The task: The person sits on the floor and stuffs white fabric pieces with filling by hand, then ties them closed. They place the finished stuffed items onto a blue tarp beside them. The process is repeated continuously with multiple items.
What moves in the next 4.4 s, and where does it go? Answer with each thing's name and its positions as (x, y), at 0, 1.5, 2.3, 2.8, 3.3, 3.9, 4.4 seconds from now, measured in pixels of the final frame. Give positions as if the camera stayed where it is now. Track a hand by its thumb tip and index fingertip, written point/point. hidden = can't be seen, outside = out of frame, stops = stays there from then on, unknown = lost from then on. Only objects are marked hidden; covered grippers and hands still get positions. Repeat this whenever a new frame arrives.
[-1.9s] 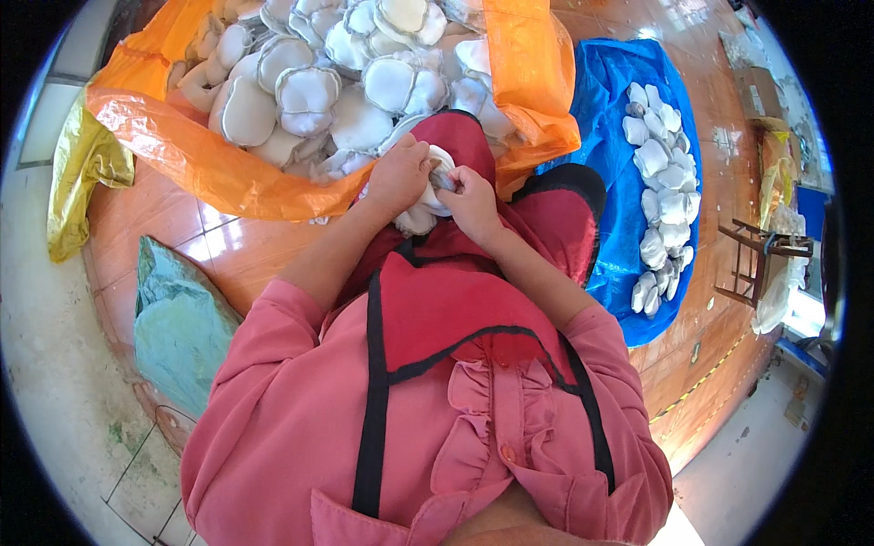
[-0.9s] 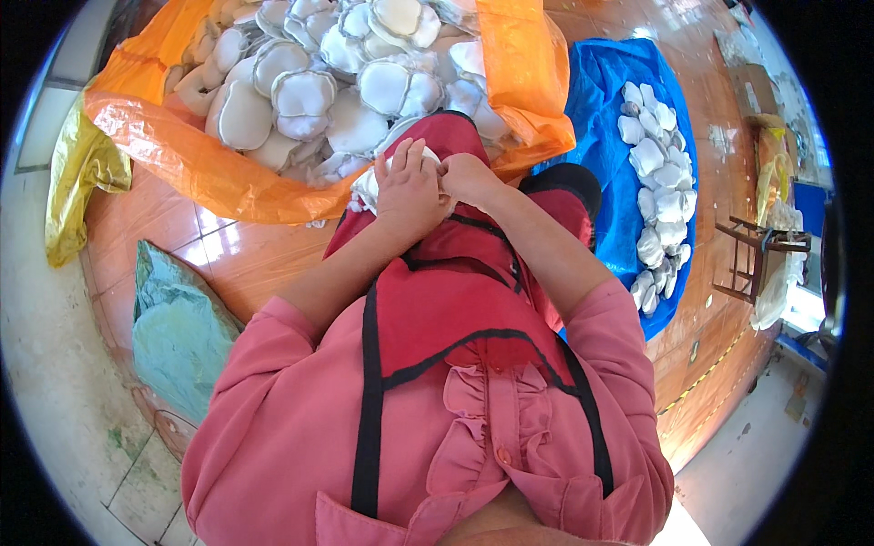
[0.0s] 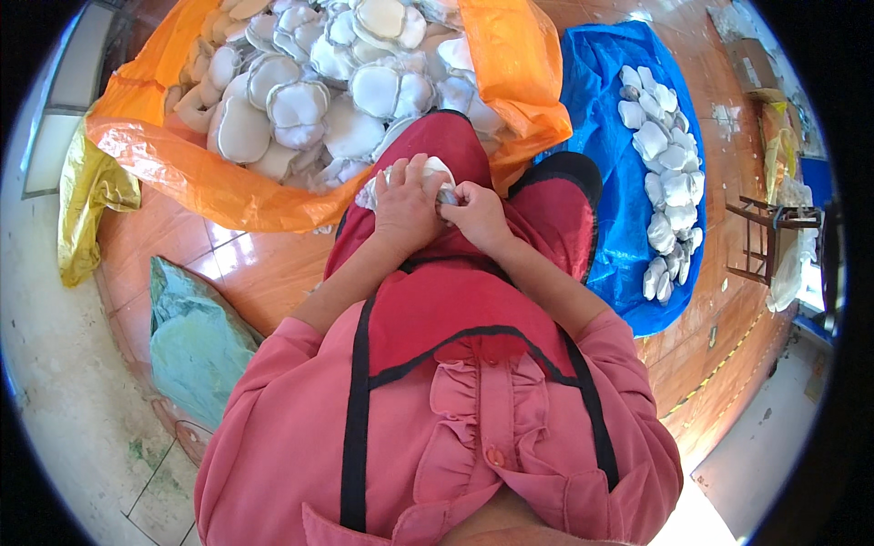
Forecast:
white fabric plush piece: (407, 183) (408, 177) (424, 202) (415, 183) (423, 172) (437, 196) (417, 222)
left hand: (444, 206)/(442, 179) (447, 206)/(446, 176) (415, 206)/(434, 185) (418, 223)/(422, 199) (425, 214)/(435, 166) (436, 223)/(444, 167) (401, 222)/(421, 181)
right hand: (442, 209)/(451, 205) (437, 201)/(447, 198) (449, 177)/(455, 181) (435, 182)/(440, 187) (433, 184)/(439, 185) (458, 219)/(459, 163) (433, 234)/(432, 190)

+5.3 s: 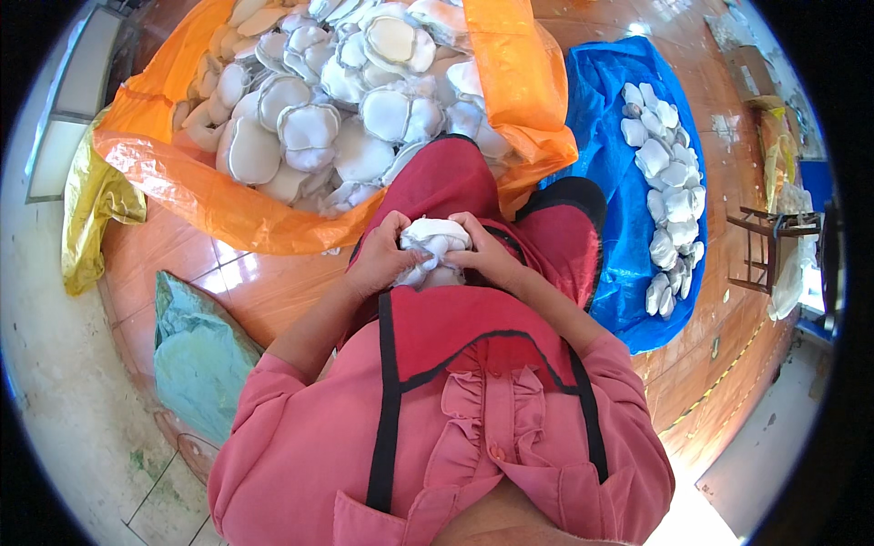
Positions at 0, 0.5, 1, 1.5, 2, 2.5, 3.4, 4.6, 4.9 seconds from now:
white fabric plush piece: (433, 250) (433, 253) (429, 256) (434, 258) (437, 261) (435, 263) (425, 260) (427, 233) (423, 237)
left hand: (428, 257)/(410, 233) (430, 264)/(411, 240) (419, 258)/(408, 247) (425, 259)/(410, 241) (424, 262)/(413, 244) (417, 258)/(412, 249) (415, 278)/(404, 252) (414, 229)/(404, 198) (410, 230)/(401, 203)
right hand: (445, 257)/(447, 233) (438, 257)/(444, 237) (433, 253)/(439, 235) (433, 251)/(445, 238) (451, 259)/(452, 248) (438, 254)/(440, 241) (438, 263)/(435, 237) (450, 248)/(439, 203) (445, 260)/(434, 210)

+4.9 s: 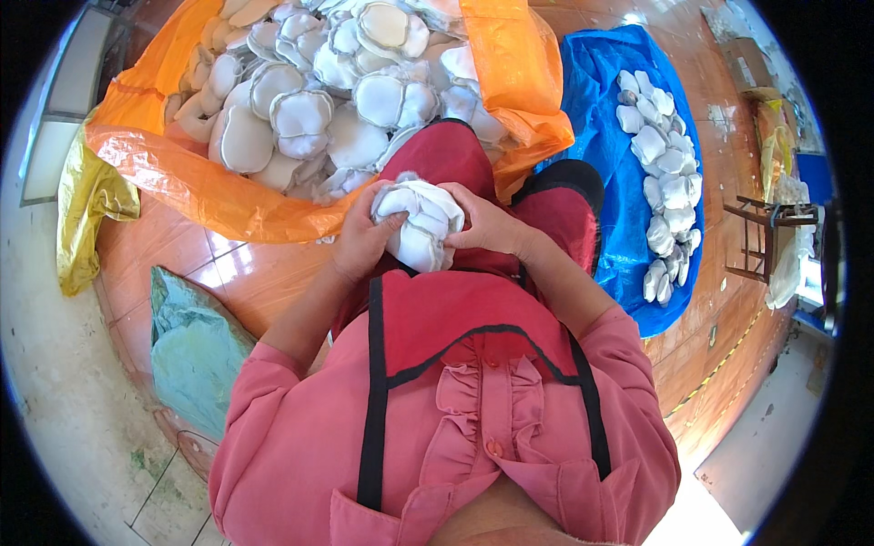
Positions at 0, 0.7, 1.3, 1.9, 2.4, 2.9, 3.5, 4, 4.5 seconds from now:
white fabric plush piece: (419, 221) (426, 235) (427, 243) (428, 236) (419, 241) stops
left hand: (406, 213)/(396, 187) (410, 237)/(398, 213) (405, 256)/(399, 232) (408, 227)/(396, 218) (397, 226)/(390, 225) (398, 228)/(392, 228) (414, 240)/(402, 238) (407, 246)/(400, 235) (403, 236)/(396, 230)
right hand: (442, 244)/(430, 193) (433, 252)/(437, 223) (435, 259)/(432, 234) (455, 230)/(437, 227) (429, 249)/(429, 230) (421, 250)/(423, 223) (422, 248)/(426, 226) (417, 247)/(428, 235) (431, 252)/(426, 233)

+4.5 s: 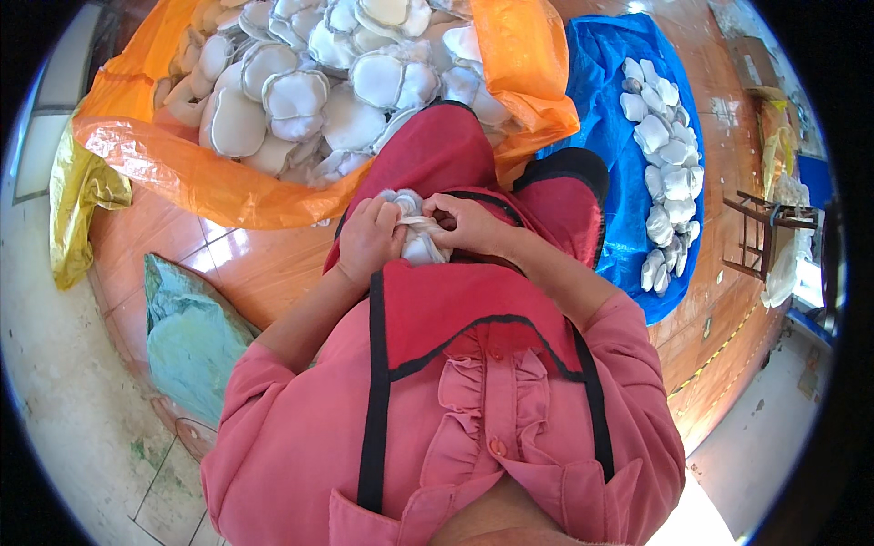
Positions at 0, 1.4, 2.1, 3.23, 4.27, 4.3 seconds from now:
white fabric plush piece: (415, 228) (409, 226) (430, 212) stops
left hand: (401, 223)/(394, 216) (391, 215)/(384, 217) (424, 183)/(420, 181) (431, 208)/(421, 193) (417, 196)/(413, 192) (415, 197)/(412, 192)
right hand: (430, 240)/(425, 219) (409, 238)/(420, 213) (423, 212)/(441, 198) (438, 206)/(449, 198) (439, 214)/(440, 202) (436, 215)/(438, 202)

